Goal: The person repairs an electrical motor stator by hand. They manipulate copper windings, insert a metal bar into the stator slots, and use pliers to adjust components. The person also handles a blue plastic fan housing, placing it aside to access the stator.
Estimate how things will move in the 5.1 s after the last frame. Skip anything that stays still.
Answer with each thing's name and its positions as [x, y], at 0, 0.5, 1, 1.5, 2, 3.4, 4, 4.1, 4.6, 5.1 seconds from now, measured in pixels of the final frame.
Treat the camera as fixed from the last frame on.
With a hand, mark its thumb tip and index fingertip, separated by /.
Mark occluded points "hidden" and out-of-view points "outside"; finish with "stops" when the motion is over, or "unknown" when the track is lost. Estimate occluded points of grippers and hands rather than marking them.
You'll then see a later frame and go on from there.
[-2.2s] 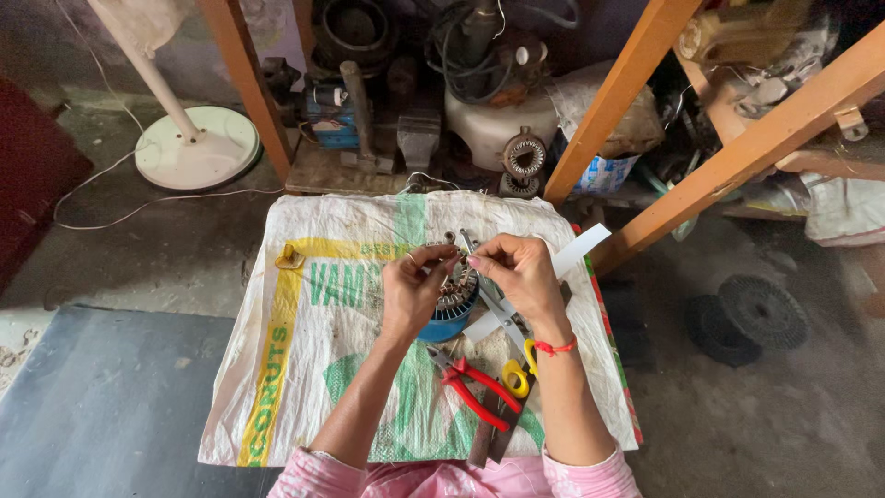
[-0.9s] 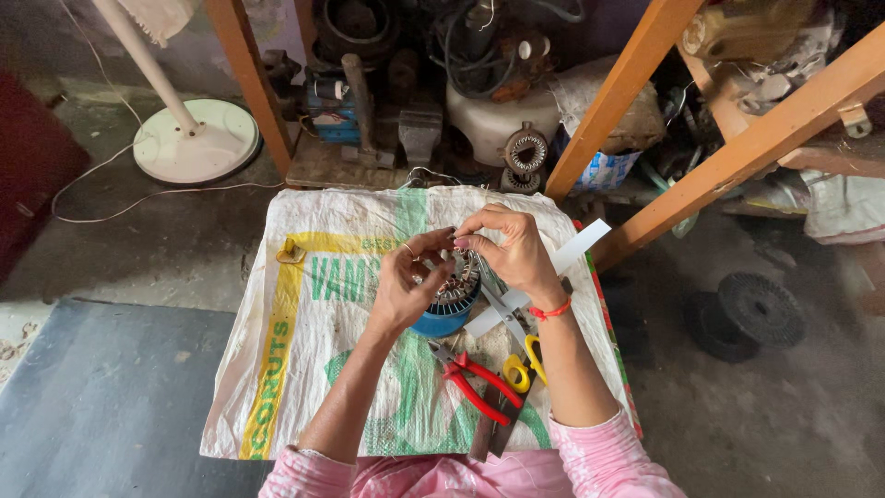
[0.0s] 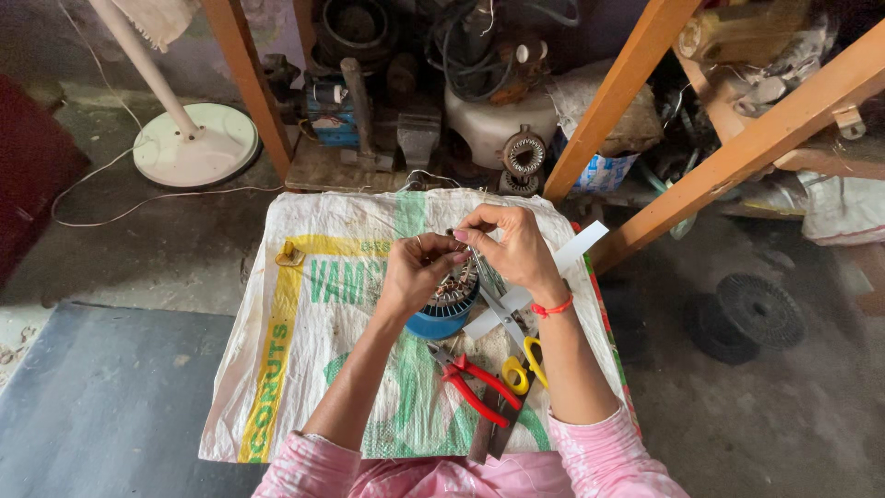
left hand: [462, 254]/[463, 249] [456, 252]/[459, 244] [445, 245]/[449, 241] [444, 253]/[449, 250] [448, 256]/[453, 254] [447, 251]/[450, 253] stops
right hand: [455, 233]/[463, 233] [457, 233]/[462, 235] [463, 245]/[462, 231] [467, 242]/[466, 234] [462, 244]/[466, 241] [458, 259]/[458, 244] [462, 243]/[470, 251] [462, 242]/[463, 256] [465, 261]/[463, 237] [460, 248]/[466, 247]

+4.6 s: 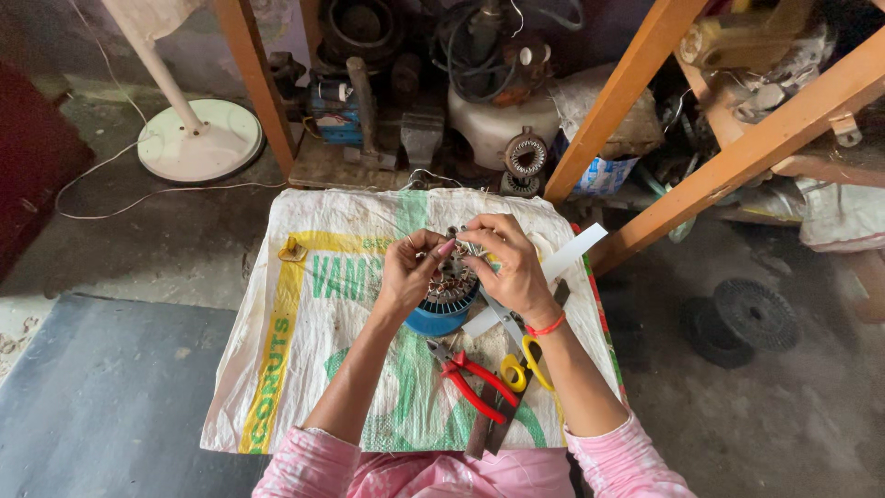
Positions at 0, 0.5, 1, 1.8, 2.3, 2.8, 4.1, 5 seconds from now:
left hand: [449, 244]/[452, 249] [449, 245]/[452, 247] [450, 244]/[452, 249] [449, 245]/[452, 247] [448, 246]/[451, 244] [445, 239]/[446, 237] [380, 279]/[376, 282] [384, 279]/[379, 282]
right hand: [464, 260]/[462, 235] [460, 246]/[466, 245] [488, 239]/[484, 234] [459, 251]/[463, 243] [467, 234]/[472, 252] [495, 198]/[486, 220] [474, 286]/[476, 285] [469, 287]/[474, 284]

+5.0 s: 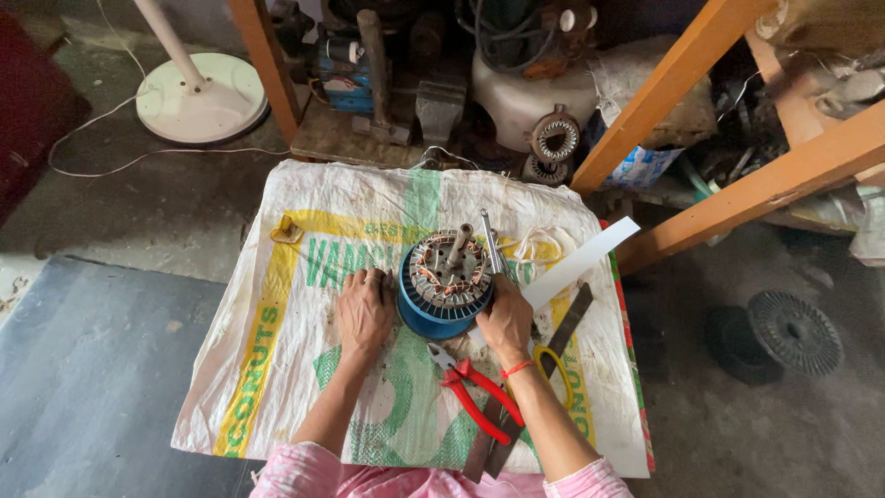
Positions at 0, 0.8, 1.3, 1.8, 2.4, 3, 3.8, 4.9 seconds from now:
right hand: [483, 292]/[488, 288] [482, 291]/[489, 289] [482, 292]/[486, 284] [483, 289]/[486, 286] [508, 291]/[499, 279] [504, 290]/[495, 284] stops

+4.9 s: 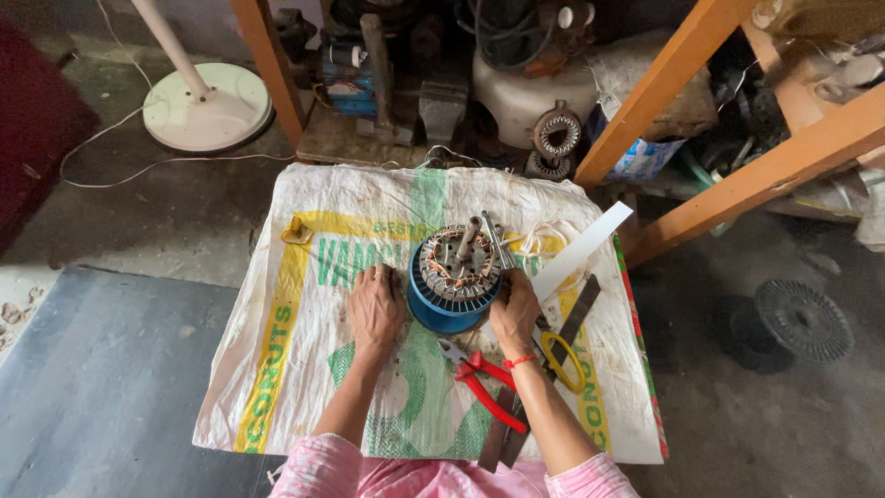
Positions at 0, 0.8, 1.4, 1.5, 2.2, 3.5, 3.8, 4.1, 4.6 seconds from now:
copper-wound motor stator with shaft: [459, 266] [459, 266] [459, 266] [459, 266] [459, 266] [463, 258] [463, 253] [468, 242] [463, 241]
left hand: [393, 275]/[389, 275] [395, 273]/[389, 274] [394, 270]/[388, 275] [395, 272]/[387, 274] [396, 273]/[390, 274] [489, 293]/[423, 194] [494, 287]/[415, 193] [466, 270]/[415, 203] [447, 253]/[437, 209]

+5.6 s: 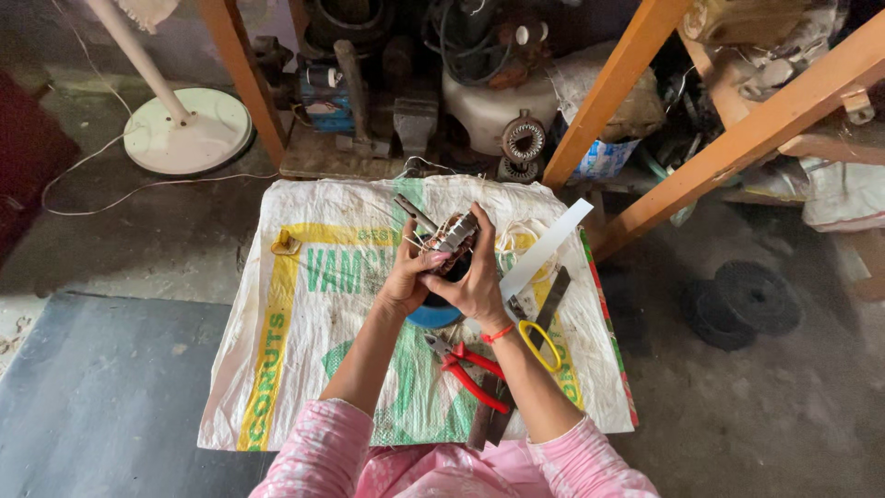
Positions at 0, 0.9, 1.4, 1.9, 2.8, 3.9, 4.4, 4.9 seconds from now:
left hand: [439, 256]/[416, 217] [352, 265]/[370, 255] [353, 270]/[386, 259] [363, 289]/[384, 284] [380, 291]/[397, 293] [420, 262]/[411, 247] [427, 260]/[425, 249] [426, 259]/[425, 251]
right hand: [426, 277]/[476, 206] [436, 294]/[435, 213] [438, 295]/[435, 212] [437, 299]/[436, 207] [498, 262]/[507, 236] [483, 282]/[483, 268] stops

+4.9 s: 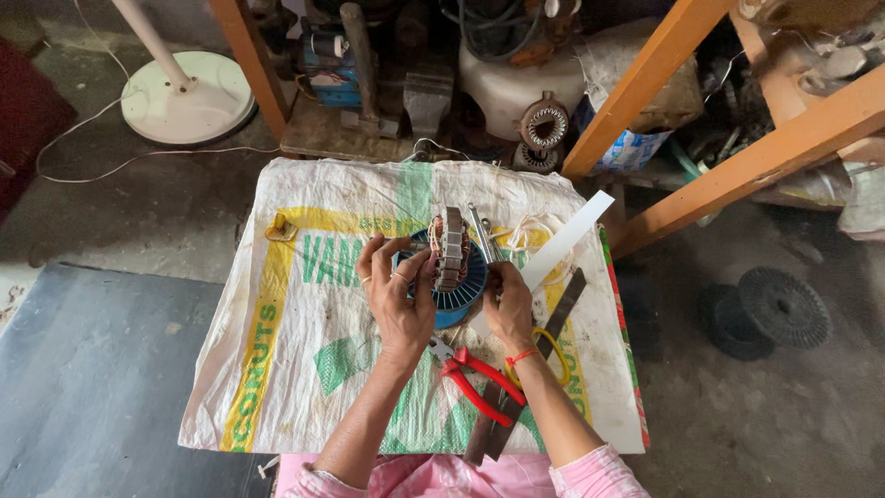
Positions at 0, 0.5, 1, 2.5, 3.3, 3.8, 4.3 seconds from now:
left hand: [427, 260]/[426, 251] [425, 259]/[423, 251] [428, 255]/[425, 250] [433, 256]/[432, 235] [435, 248]/[435, 235] [429, 243]/[422, 217] [429, 231]/[434, 216]
right hand: [490, 282]/[490, 270] [489, 283]/[490, 269] [487, 285]/[487, 274] [518, 228]/[506, 210] [467, 225]/[452, 205] stops

